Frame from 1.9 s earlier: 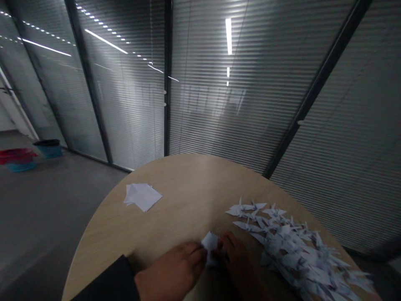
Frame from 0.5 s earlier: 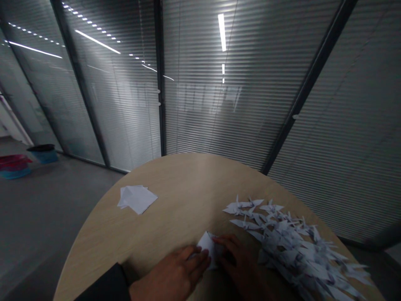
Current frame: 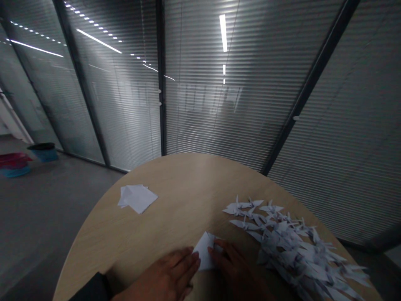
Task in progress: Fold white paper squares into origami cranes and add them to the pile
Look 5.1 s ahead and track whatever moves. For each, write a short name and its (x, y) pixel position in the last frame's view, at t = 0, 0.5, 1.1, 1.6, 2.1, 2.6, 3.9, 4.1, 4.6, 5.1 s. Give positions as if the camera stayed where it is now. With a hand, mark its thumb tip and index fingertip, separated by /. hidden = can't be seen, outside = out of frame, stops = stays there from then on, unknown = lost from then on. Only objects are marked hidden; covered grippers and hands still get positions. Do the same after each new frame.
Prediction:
left hand: (190, 285)/(205, 262) (176, 296)/(189, 269) (174, 299)/(189, 270) (175, 298)/(186, 270) (175, 298)/(184, 268) (177, 300)/(184, 271) outside/(194, 272) outside/(195, 272) outside/(190, 272) (177, 298)/(192, 274)
right hand: (232, 265)/(207, 251) (234, 271)/(207, 252) (220, 270)/(198, 259) (222, 272)/(199, 257) (214, 276)/(196, 263) stops

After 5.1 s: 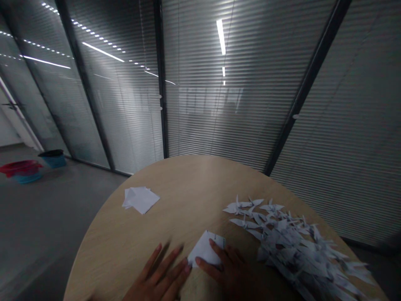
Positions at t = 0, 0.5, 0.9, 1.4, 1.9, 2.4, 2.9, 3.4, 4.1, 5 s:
left hand: (178, 290)/(192, 268) outside/(195, 275) (187, 297)/(196, 273) (190, 295)/(198, 267) (186, 282)/(197, 264) (181, 275)/(199, 264) (193, 284)/(206, 264) (192, 283)/(205, 265) (197, 291)/(211, 263) (197, 296)/(209, 263)
right hand: (215, 271)/(197, 258) (218, 270)/(198, 255) (216, 273)/(196, 261) (214, 275)/(196, 261) (219, 271)/(198, 262) (223, 275)/(205, 265) (220, 280)/(204, 265) (224, 273)/(210, 265) (228, 275)/(212, 266) (231, 274)/(218, 264)

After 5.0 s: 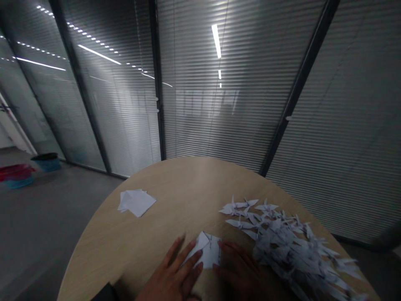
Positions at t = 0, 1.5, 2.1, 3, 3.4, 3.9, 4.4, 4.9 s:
white origami paper with printed text: (207, 250) (206, 250) (207, 244) (203, 248) (201, 242) (201, 241) (195, 262) (196, 261)
left hand: (193, 298)/(205, 265) (191, 265)/(193, 264) (197, 252)/(199, 252) (187, 255)/(199, 248) (179, 247)/(192, 237) (179, 242)/(190, 239) (193, 255)/(193, 222) (193, 269)/(194, 220)
right hand: (227, 275)/(214, 265) (230, 278)/(213, 261) (221, 263)/(213, 246) unknown

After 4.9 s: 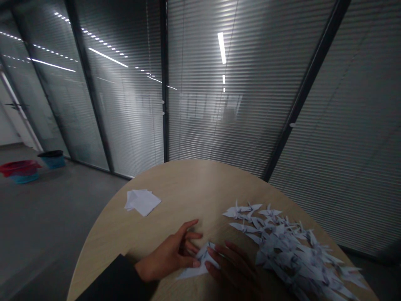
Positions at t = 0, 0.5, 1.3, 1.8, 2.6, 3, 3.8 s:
white origami paper with printed text: (201, 262) (200, 248) (202, 248) (204, 249) (206, 248) stops
left hand: (199, 269)/(198, 222) (194, 244)/(192, 212) (192, 250)/(200, 230) (186, 245)/(197, 237) (207, 280)/(208, 269) (206, 263)/(202, 271) (187, 266)/(196, 247)
right hand: (226, 273)/(207, 266) (213, 272)/(207, 266) (216, 270)/(206, 272) (222, 263)/(211, 265) (208, 283)/(209, 263) (210, 269)/(209, 268) (222, 257)/(217, 261)

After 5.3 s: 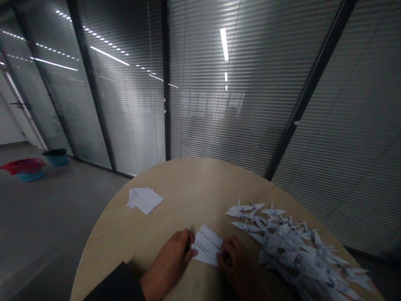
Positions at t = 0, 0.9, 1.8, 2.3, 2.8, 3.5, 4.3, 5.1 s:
left hand: (192, 252)/(193, 247) (205, 280)/(215, 262) (203, 281)/(213, 264) (205, 281)/(213, 264) (204, 282)/(212, 265) (203, 282)/(212, 264) (205, 283)/(212, 266) (207, 283)/(212, 263)
right hand: (223, 253)/(220, 257) (223, 254)/(219, 257) (223, 254)/(220, 257) (223, 254)/(220, 257) (224, 254)/(219, 257) (223, 252)/(224, 254) (231, 261)/(216, 255) (239, 270)/(216, 254)

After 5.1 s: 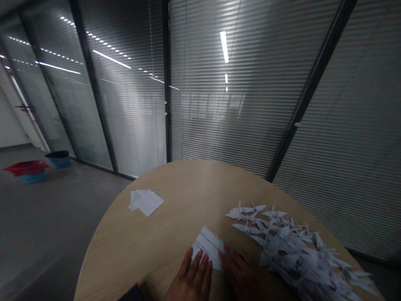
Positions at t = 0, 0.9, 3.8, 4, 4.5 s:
left hand: (208, 285)/(213, 265) (209, 298)/(211, 267) (199, 290)/(213, 275) (201, 289)/(210, 272) (205, 285)/(206, 264)

